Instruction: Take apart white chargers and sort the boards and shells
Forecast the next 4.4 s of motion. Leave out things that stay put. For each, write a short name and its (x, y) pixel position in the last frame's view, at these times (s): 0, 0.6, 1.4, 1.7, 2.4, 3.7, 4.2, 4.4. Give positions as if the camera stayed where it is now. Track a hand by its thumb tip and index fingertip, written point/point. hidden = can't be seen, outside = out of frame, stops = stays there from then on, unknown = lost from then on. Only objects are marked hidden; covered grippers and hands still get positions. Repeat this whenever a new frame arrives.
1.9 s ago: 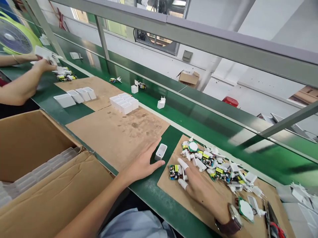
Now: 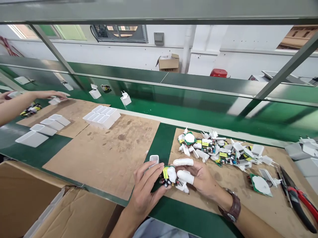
white charger shell: (154, 160) (154, 160) (156, 175) (156, 174) (158, 175) stops
left hand: (164, 181)/(165, 168) (168, 187)/(164, 170) (156, 179)/(158, 162) (157, 179)/(158, 162) (156, 179)/(160, 165) stops
right hand: (178, 174)/(172, 165) (175, 187)/(169, 165) (177, 183)/(169, 169) stops

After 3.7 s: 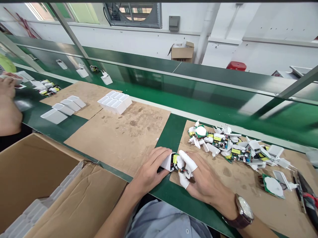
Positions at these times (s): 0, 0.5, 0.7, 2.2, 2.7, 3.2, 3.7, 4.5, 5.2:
white charger shell: (168, 162) (168, 162) (168, 162) (168, 161) (165, 158) stops
circuit board with white plug cap: (177, 161) (177, 162) (177, 161) (177, 160) (172, 157) (161, 152) (163, 153) (163, 154) (159, 155)
left hand: (167, 165)/(172, 152) (166, 165)/(172, 152) (166, 165)/(172, 153) (167, 166)/(172, 151) (166, 166)/(169, 149) (158, 154)/(158, 139) (163, 155)/(160, 139) (156, 154)/(160, 145) (153, 152)/(161, 147)
right hand: (186, 171)/(179, 151) (187, 170)/(181, 151) (187, 171)/(180, 151) (186, 169)/(179, 148) (176, 166)/(175, 143) (174, 161)/(165, 152) (173, 160)/(164, 156) (172, 159)/(165, 157) (171, 163)/(160, 157)

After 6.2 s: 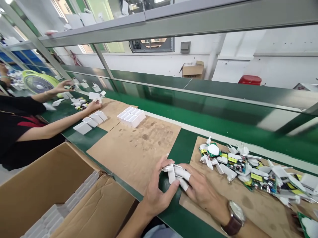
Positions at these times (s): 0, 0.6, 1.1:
circuit board with white plug cap: (172, 173) (174, 172) (181, 157)
left hand: (174, 180)/(163, 157) (174, 180)/(164, 157) (181, 186)/(168, 159)
right hand: (184, 181)/(174, 170) (181, 178)/(180, 168) (183, 169)/(182, 164)

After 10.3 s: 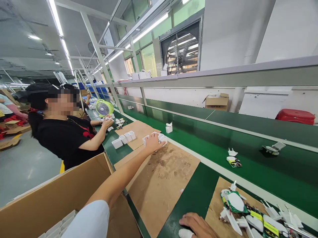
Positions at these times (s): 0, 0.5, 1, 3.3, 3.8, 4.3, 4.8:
bunch of white charger shells: (157, 139) (166, 145) (171, 149) (170, 142) stops
circuit board with white plug cap: (271, 150) (271, 150) (271, 150) (271, 150) outside outside outside
left hand: (162, 141)/(159, 136) (175, 151)/(170, 141) (182, 156)/(177, 145) (232, 143)/(231, 137) (244, 129)/(241, 126) (231, 149)/(226, 141) (239, 226)/(241, 225)

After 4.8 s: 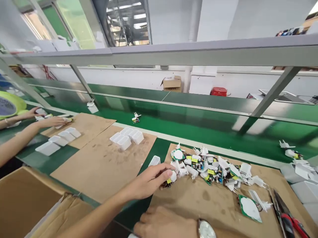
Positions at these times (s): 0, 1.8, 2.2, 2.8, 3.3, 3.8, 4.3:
white charger shell: (155, 162) hidden hidden (151, 184) stops
circuit board with white plug cap: (169, 178) hidden hidden (146, 189) (145, 186) stops

